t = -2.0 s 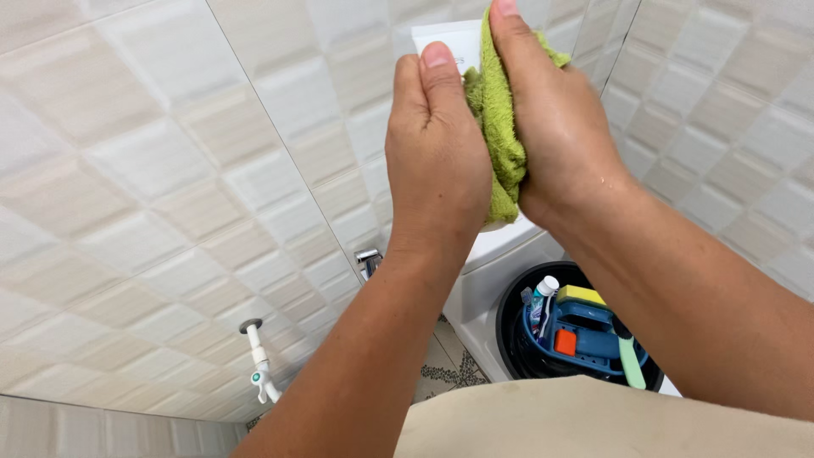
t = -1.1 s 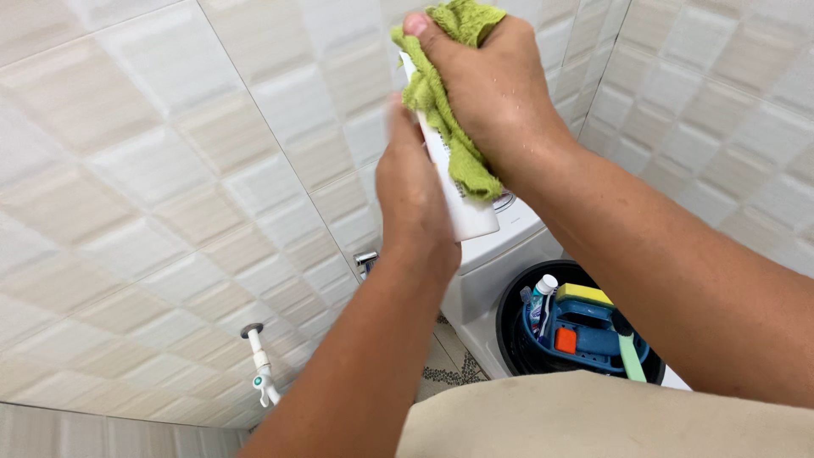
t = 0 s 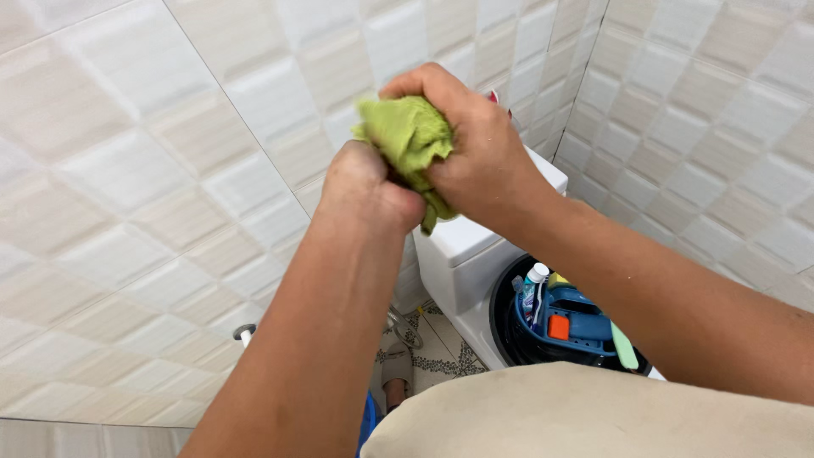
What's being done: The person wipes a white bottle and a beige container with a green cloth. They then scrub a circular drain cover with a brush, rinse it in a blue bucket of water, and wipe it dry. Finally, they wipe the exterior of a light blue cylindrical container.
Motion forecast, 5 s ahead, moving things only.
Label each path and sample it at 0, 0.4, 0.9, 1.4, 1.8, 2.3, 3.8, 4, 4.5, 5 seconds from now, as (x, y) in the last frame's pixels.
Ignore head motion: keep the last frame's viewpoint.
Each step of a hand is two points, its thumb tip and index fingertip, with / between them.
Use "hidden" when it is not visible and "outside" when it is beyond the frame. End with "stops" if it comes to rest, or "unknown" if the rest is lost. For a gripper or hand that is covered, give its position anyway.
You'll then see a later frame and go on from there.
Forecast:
white squeeze tube: (368, 96) (383, 77) (413, 150) (410, 97) (474, 125) (469, 140) (418, 127) (418, 116) (416, 95) (449, 89)
green cloth: (410, 140) (410, 121) (438, 143) (489, 208) (554, 151) (565, 130) (599, 104) (505, 145) (542, 132) (544, 155)
left hand: (379, 143)/(421, 123) (373, 94)/(414, 85) (371, 107)/(421, 118) (395, 75)/(409, 96) (491, 169)/(458, 108) (494, 180)/(471, 158) (445, 116)/(448, 82) (439, 86)/(448, 57) (453, 108)/(453, 100) (461, 123)/(451, 75)
right hand: (405, 135)/(394, 105) (458, 54)/(416, 67) (430, 106)/(415, 72) (461, 107)/(439, 146) (486, 90)/(514, 113) (491, 113)/(499, 112) (533, 62)/(526, 53) (454, 136)/(465, 101) (568, 25)/(499, 75) (516, 107)/(513, 112)

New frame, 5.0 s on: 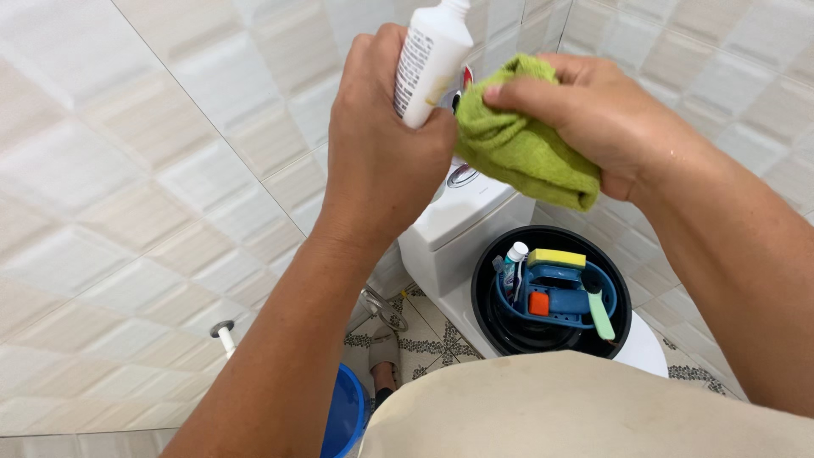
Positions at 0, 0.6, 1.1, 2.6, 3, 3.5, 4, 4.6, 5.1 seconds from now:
white squeeze tube: (425, 74) (413, 100) (456, 108) (390, 89) (462, 117) (464, 136) (453, 118) (433, 99) (419, 73)
green cloth: (524, 142) (479, 124) (525, 118) (536, 133) (525, 96) (507, 113) (518, 120) (489, 151) (506, 229)
left hand: (438, 110)/(425, 58) (431, 121)/(411, 87) (486, 151)/(475, 159) (434, 141)/(396, 123) (489, 177)/(451, 131) (500, 190)/(455, 156) (495, 166)/(474, 166) (468, 127)/(445, 134) (464, 71)/(450, 68)
right hand: (495, 92)/(491, 98) (419, 82)/(419, 82) (476, 48)/(462, 57) (529, 104)/(517, 93) (511, 61)/(515, 45) (458, 118)/(457, 70) (479, 92)/(471, 71) (472, 72)/(478, 98) (436, 186)/(451, 76)

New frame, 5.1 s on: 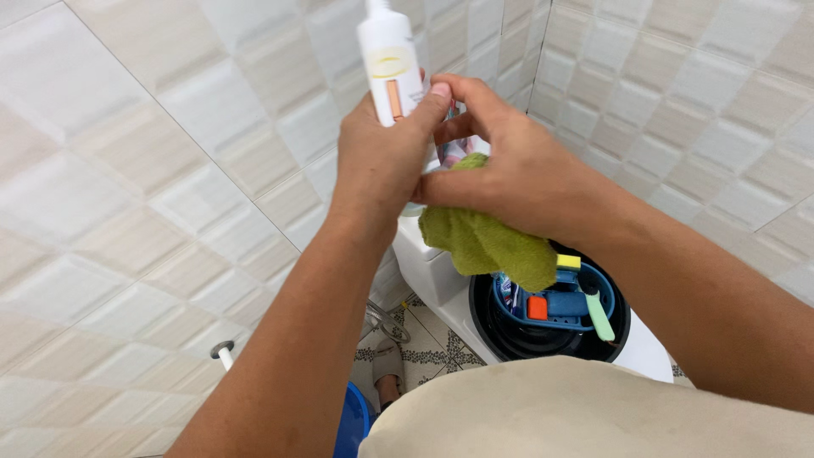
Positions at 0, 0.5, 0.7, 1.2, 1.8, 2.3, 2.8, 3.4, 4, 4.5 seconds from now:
white squeeze tube: (396, 87) (432, 83) (475, 73) (416, 166) (432, 147) (438, 142) (510, 135) (527, 43) (517, 57) outside
small white cap: hidden hidden (345, 116) (351, 97) (396, 81) (400, 77) (472, 66) outside outside outside
green cloth: (490, 235) (464, 220) (493, 209) (503, 274) (517, 257) (520, 255) (601, 268) (598, 213) (624, 201) (635, 109)
left hand: (439, 83)/(428, 79) (415, 86)/(428, 91) (293, 71)/(356, 87) (327, 69)/(337, 76) (388, 67)/(392, 45) (372, 64)/(392, 54) (428, 46)/(468, 54) outside outside outside
right hand: (418, 197)/(429, 87) (416, 166)/(429, 102) (450, 149)/(467, 99) (419, 232)/(433, 183) (434, 210)/(440, 180) (429, 204)/(441, 182) (511, 204)/(494, 161) (530, 127)/(489, 74) (539, 131)/(524, 89) outside/(594, 34)

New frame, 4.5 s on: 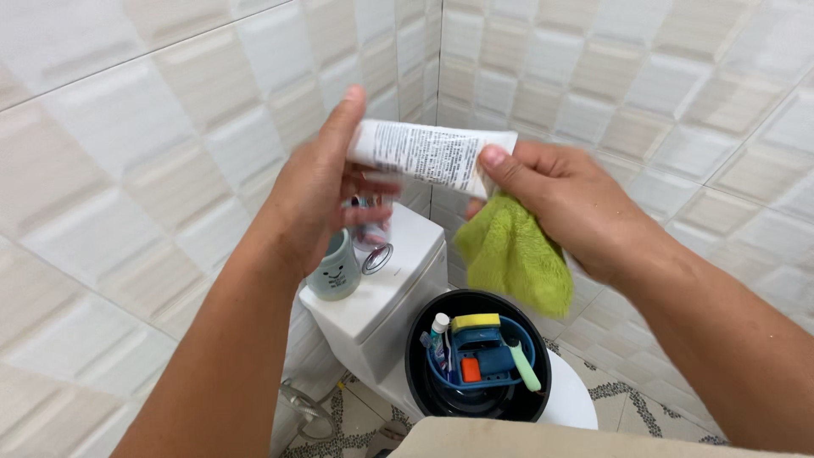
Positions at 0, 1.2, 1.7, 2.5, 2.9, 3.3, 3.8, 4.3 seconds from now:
white squeeze tube: (432, 156) (326, 134) (329, 164) (323, 197) (320, 213) stops
small white cap: (360, 141) (339, 167) (337, 192) hidden hidden hidden hidden hidden
green cloth: (515, 254) (445, 286) (446, 294) (435, 217) (469, 236) (391, 295) (333, 243) (260, 256)
light blue smiley-face cylindrical container: (333, 266) (333, 266) (333, 266) (333, 266) (333, 266) (285, 258) (256, 189) (128, 199)
shallow round beige container: hidden hidden hidden hidden hidden hidden (177, 232) outside
left hand: (349, 101)/(389, 145) (334, 149)/(326, 136) (332, 176)/(321, 165) (332, 192)/(327, 171) (279, 295)/(267, 258) (281, 277)/(277, 263) (165, 238)/(62, 126) outside
right hand: (486, 148)/(471, 184) (401, 194)/(419, 233) (415, 197)/(433, 234) (464, 183)/(446, 195) (504, 194)/(470, 202) (364, 264)/(372, 217) (280, 170)/(290, 182) (160, 151)/(183, 178)

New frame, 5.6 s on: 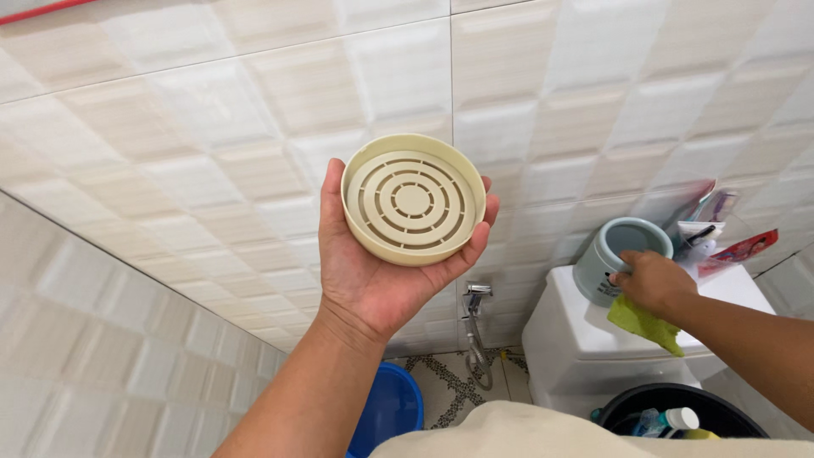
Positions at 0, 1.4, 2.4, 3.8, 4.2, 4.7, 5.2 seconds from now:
green cloth: (642, 321) (667, 304) (599, 293) (524, 303) (521, 353) (506, 284) (538, 282)
light blue smiley-face cylindrical container: (621, 261) outside stops
shallow round beige container: (413, 201) (540, 174) (398, 216) (503, 288) (503, 251) (524, 249) (523, 265)
beige slotted drain disc: (412, 200) (655, 241) (631, 231) stops
left hand: (330, 167)/(442, 155) (518, 118)/(558, 147) (343, 179)/(405, 168) (494, 213)/(570, 254) (464, 197)/(560, 228) (456, 171)/(584, 185) (471, 181)/(608, 211)
right hand: (612, 278)/(620, 256) (688, 254)/(661, 260) (634, 259)/(604, 260) (556, 317)/(550, 295) (552, 271)/(504, 265) (513, 281)/(519, 244) (527, 270)/(559, 230)

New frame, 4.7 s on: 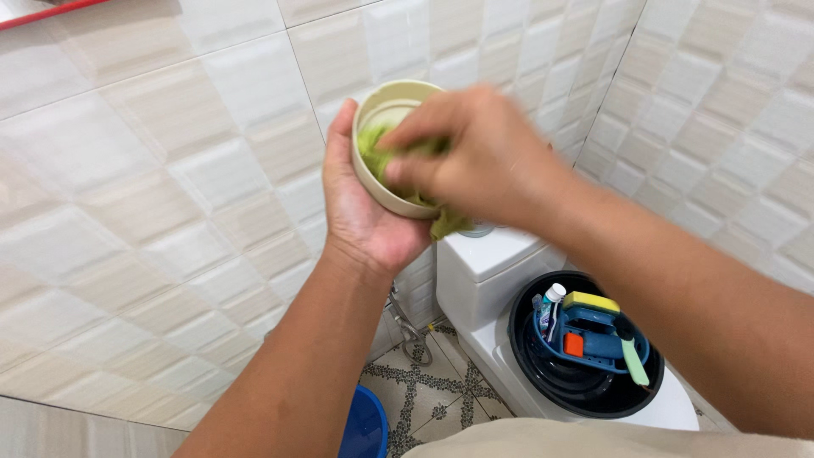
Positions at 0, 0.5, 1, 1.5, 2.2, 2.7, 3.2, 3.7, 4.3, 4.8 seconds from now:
green cloth: (401, 165) (420, 159) (460, 203) (484, 119) (434, 157) (399, 141) (503, 175) (476, 314) (472, 258) (478, 129)
shallow round beige container: (404, 148) (407, 155) (409, 122) (392, 113) (396, 115) (382, 75) (408, 175) (466, 268) (474, 245) (456, 85)
left hand: (338, 104)/(422, 90) (351, 102)/(441, 100) (359, 53)/(437, 75) (316, 68)/(417, 60) (339, 61)/(421, 60) (327, 35)/(408, 50) (351, 128)/(433, 121) (437, 242)/(496, 243) (440, 202)/(510, 207) (421, 27)/(493, 43)
right hand: (404, 159)/(398, 135) (409, 149)/(419, 121) (457, 189)/(431, 171) (505, 47)/(504, 40) (438, 110)/(442, 100) (401, 103)/(432, 82) (522, 86)/(476, 100) (471, 275)/(466, 280) (475, 253)/(462, 246) (448, 175)/(479, 116)

